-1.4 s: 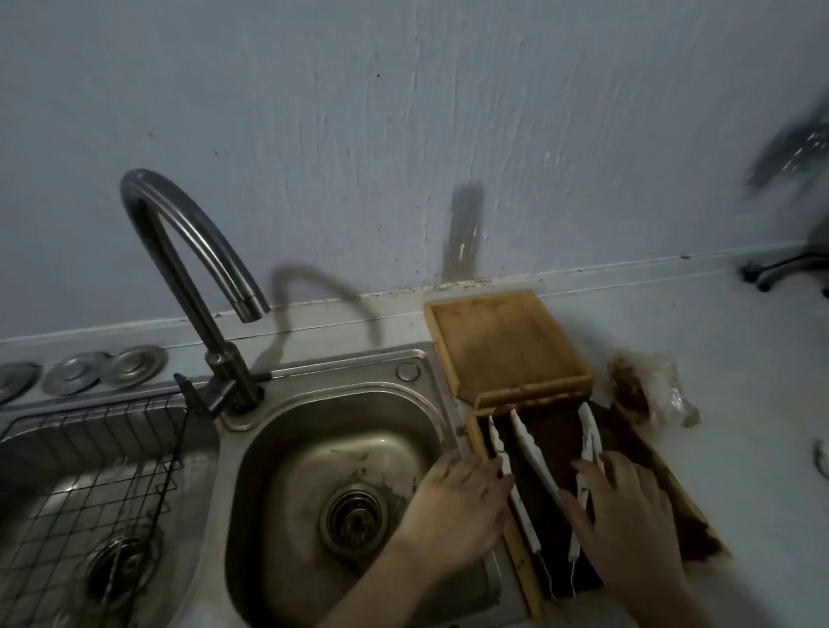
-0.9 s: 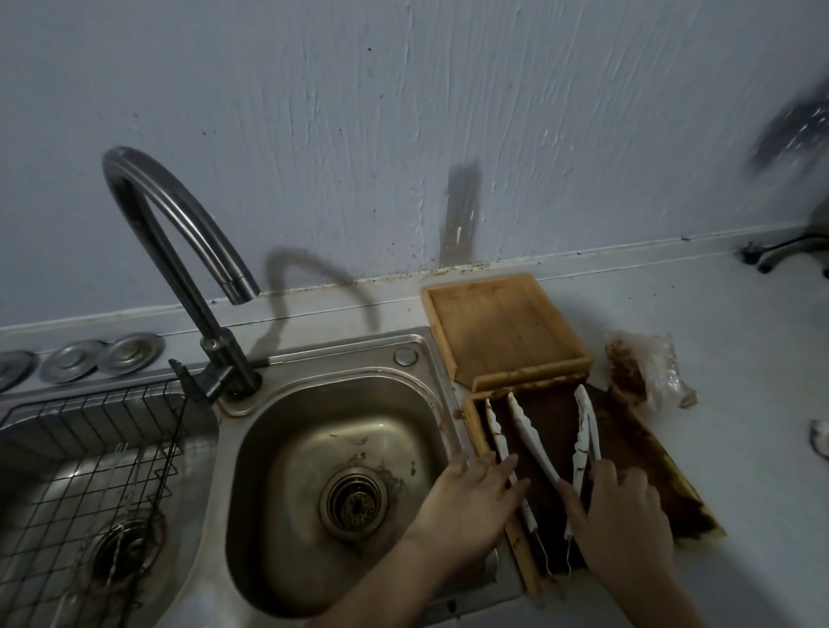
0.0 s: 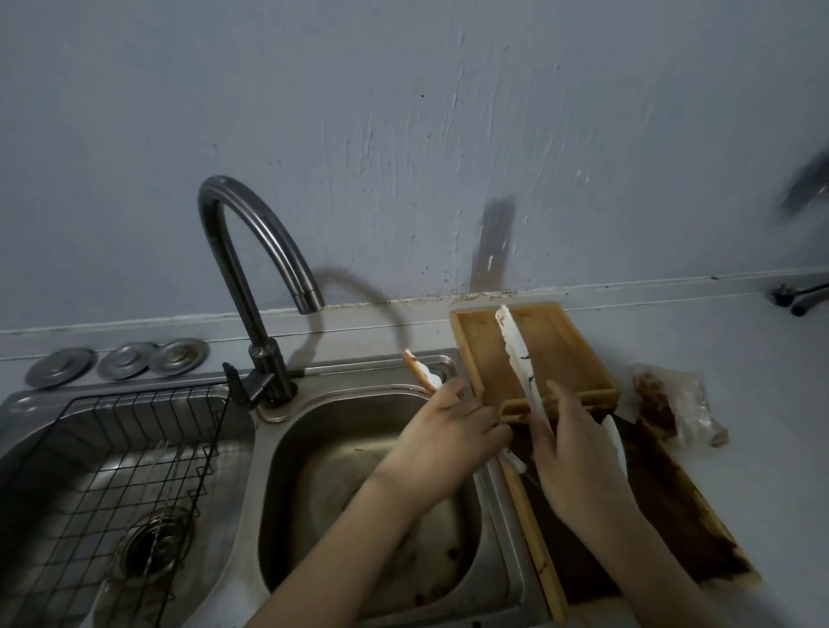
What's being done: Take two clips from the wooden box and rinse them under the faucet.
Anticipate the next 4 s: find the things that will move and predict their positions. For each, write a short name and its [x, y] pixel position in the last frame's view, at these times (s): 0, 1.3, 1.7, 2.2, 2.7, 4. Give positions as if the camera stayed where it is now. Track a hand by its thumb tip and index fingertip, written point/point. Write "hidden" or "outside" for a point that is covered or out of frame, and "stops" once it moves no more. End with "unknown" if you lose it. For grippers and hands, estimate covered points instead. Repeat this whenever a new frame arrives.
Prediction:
white plastic tongs: [516, 414] [332, 365] [330, 369] [328, 375] [333, 397] [362, 450]
left hand: [476, 453]/[492, 458] [228, 350]/[232, 366] [219, 368]/[228, 375] [210, 377]/[224, 378] [343, 416]/[355, 415] [334, 433]/[388, 453]
right hand: [522, 411]/[533, 386] [340, 382]/[356, 384] [340, 386]/[358, 389] [339, 392]/[357, 395] [344, 411]/[352, 417] [389, 452]/[397, 473]

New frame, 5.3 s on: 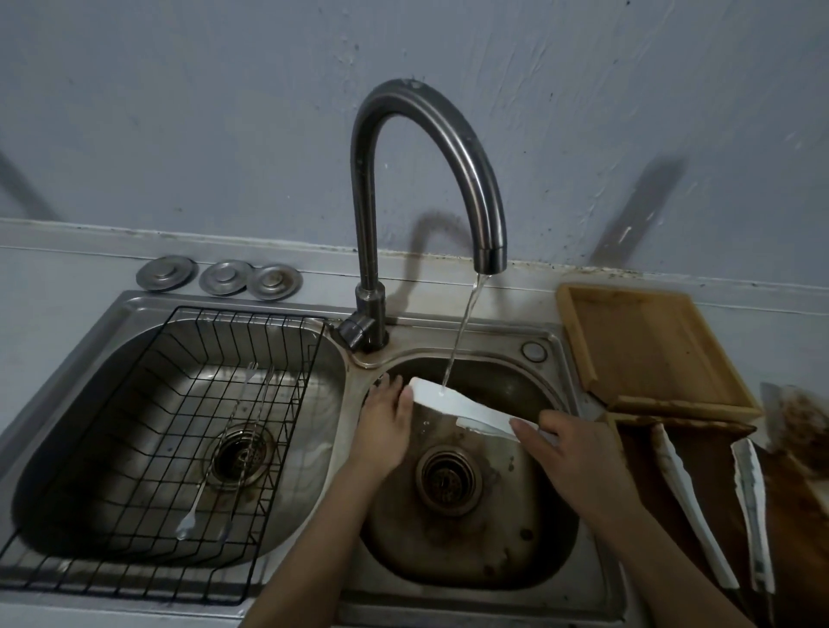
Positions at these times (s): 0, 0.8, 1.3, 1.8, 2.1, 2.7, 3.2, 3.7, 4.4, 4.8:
white plastic tongs: [477, 413] [495, 403] [505, 415] [498, 404] [488, 398] [474, 412] [454, 399] [419, 377] [444, 418] [447, 412]
left hand: [409, 385]/[404, 370] [432, 377]/[432, 356] [445, 409]/[450, 393] [459, 393]/[437, 364] [423, 356]/[432, 349] [422, 370]/[413, 344] [431, 405]/[422, 403] [422, 382]/[440, 391] [439, 432]/[457, 427] [429, 430]/[435, 458]
right hand: [512, 421]/[544, 455] [506, 413]/[521, 382] [528, 412]/[536, 426] [519, 411]/[522, 423] [505, 406]/[509, 416] [483, 410]/[478, 427] [469, 412]/[461, 446] [430, 375]/[435, 409] [442, 377]/[444, 393] [468, 338]/[489, 351]

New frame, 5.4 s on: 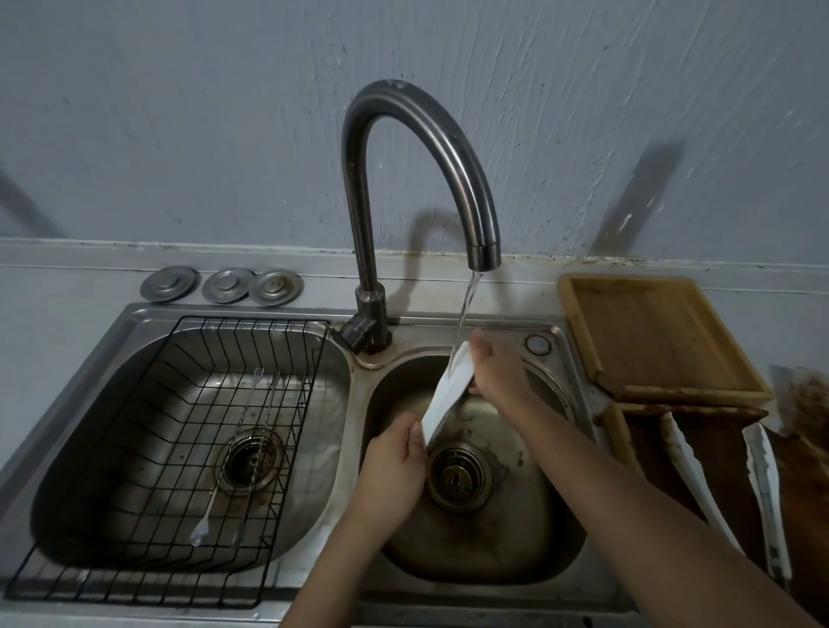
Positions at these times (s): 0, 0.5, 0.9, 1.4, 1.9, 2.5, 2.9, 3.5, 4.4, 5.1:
white plastic tongs: [442, 405] [439, 409] [427, 419] [448, 379] [458, 401] [474, 397] [469, 389] [453, 395] [445, 388] [439, 366]
left hand: [419, 419]/[427, 447] [414, 427]/[418, 455] [423, 433]/[440, 434] [455, 399]/[446, 379] [359, 380]/[360, 366] [434, 386]/[425, 361] [436, 378]/[420, 357] [425, 362]/[430, 362] [432, 399]/[450, 381] [440, 324]/[438, 339]
right hand: [471, 328]/[466, 360] [463, 340]/[462, 367] [407, 379]/[449, 309] [450, 390]/[439, 380] [499, 402]/[480, 418] [498, 398]/[482, 449] [501, 401]/[500, 435] [479, 391]/[479, 423] [424, 332]/[444, 362] [454, 364]/[468, 411]

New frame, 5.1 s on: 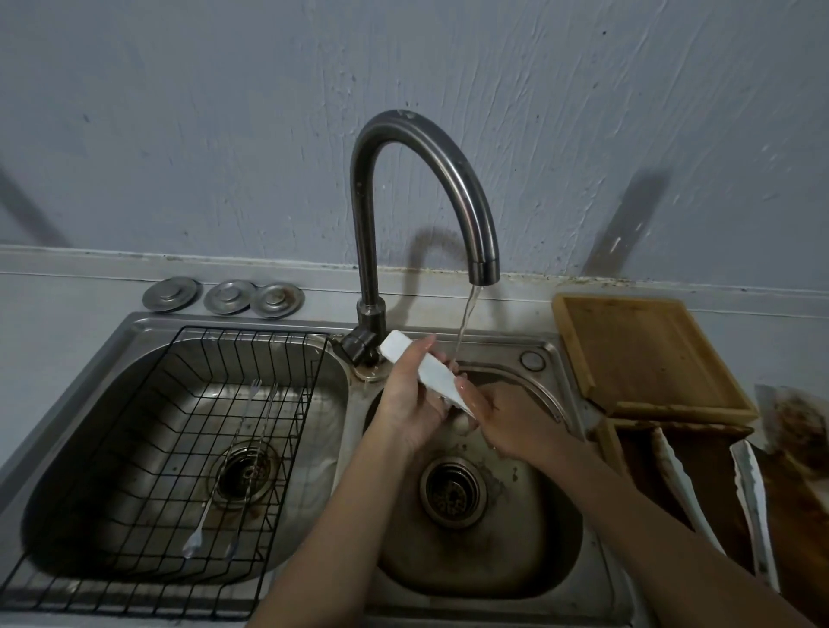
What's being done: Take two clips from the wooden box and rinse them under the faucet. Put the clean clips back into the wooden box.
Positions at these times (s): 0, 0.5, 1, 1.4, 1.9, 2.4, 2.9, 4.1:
white plastic tongs: [438, 378] [452, 399] [482, 425] [485, 408] [472, 443] [534, 385] [647, 353] [632, 357]
metal faucet lever handle: [339, 351] [339, 351] [338, 352] [352, 340] [360, 331] [344, 339] stops
left hand: [439, 337]/[437, 351] [407, 326]/[427, 330] [363, 363]/[336, 366] [336, 350]/[316, 322] [345, 336]/[331, 310] [485, 361]/[462, 313] [571, 384]/[601, 359] [605, 473]/[654, 457]
right hand: [452, 376]/[465, 422] [460, 387]/[475, 455] [497, 416]/[501, 482] [507, 399]/[496, 460] [475, 459]/[503, 421] [526, 404]/[559, 378] [637, 364]/[678, 350] [747, 478]/[749, 466]

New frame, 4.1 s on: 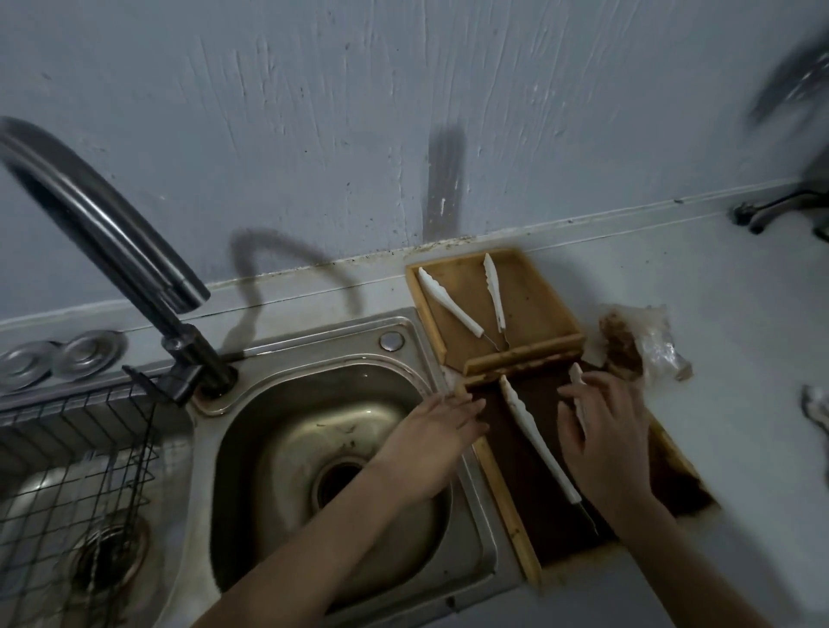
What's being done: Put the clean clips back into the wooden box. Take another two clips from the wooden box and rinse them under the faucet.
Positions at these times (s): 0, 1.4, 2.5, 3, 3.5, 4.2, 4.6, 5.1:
white plastic tongs: [567, 451] [363, 385] [306, 422] [304, 424] [283, 440] [244, 401] [269, 424] [323, 445]
metal faucet lever handle: [148, 383] [148, 383] [155, 392] [155, 393] [147, 402] stops
left hand: [453, 439]/[492, 410] [209, 396]/[215, 400] [123, 378]/[145, 382] [128, 387]/[110, 374] [263, 427]/[290, 432] [255, 404]/[261, 412] [262, 409]/[284, 430] [263, 411]/[300, 435]
right hand: [564, 406]/[566, 394] [376, 406]/[362, 403] [312, 419]/[328, 456] [309, 420]/[308, 454] [298, 427]/[310, 472] [283, 416]/[275, 425] [276, 424]/[291, 457] [329, 441]/[358, 463]

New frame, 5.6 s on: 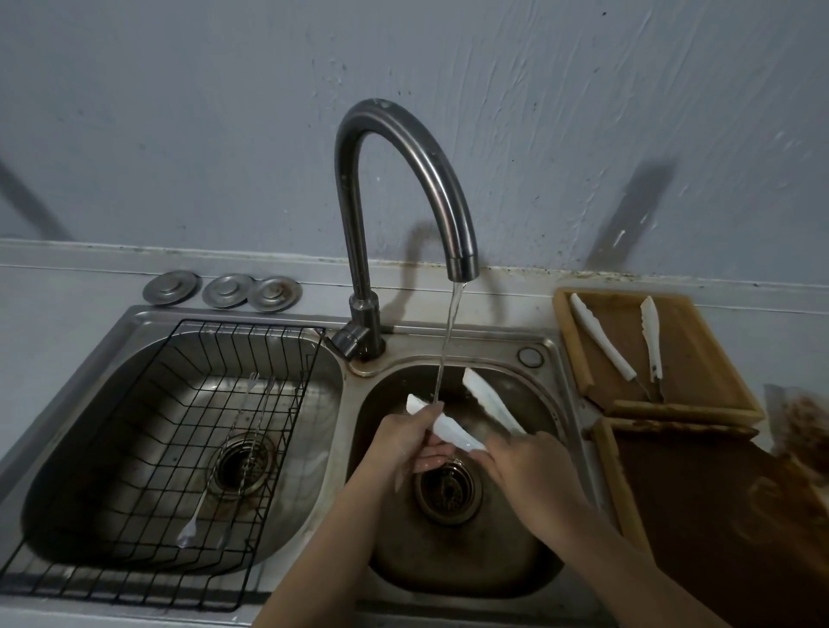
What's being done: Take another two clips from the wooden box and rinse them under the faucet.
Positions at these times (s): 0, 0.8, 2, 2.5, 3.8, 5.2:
white plastic tongs: [477, 425] [470, 413] [461, 445] [450, 402] [454, 383] [471, 406]
left hand: [442, 405]/[447, 430] [439, 412]/[447, 391] [395, 393]/[399, 409] [393, 336]/[399, 344] [385, 331]/[399, 335] [418, 352]/[433, 357]
right hand: [470, 464]/[491, 461] [489, 447]/[499, 437] [489, 467]/[490, 450] [456, 445]/[483, 455] [453, 430]/[476, 381] [471, 427]/[490, 423]

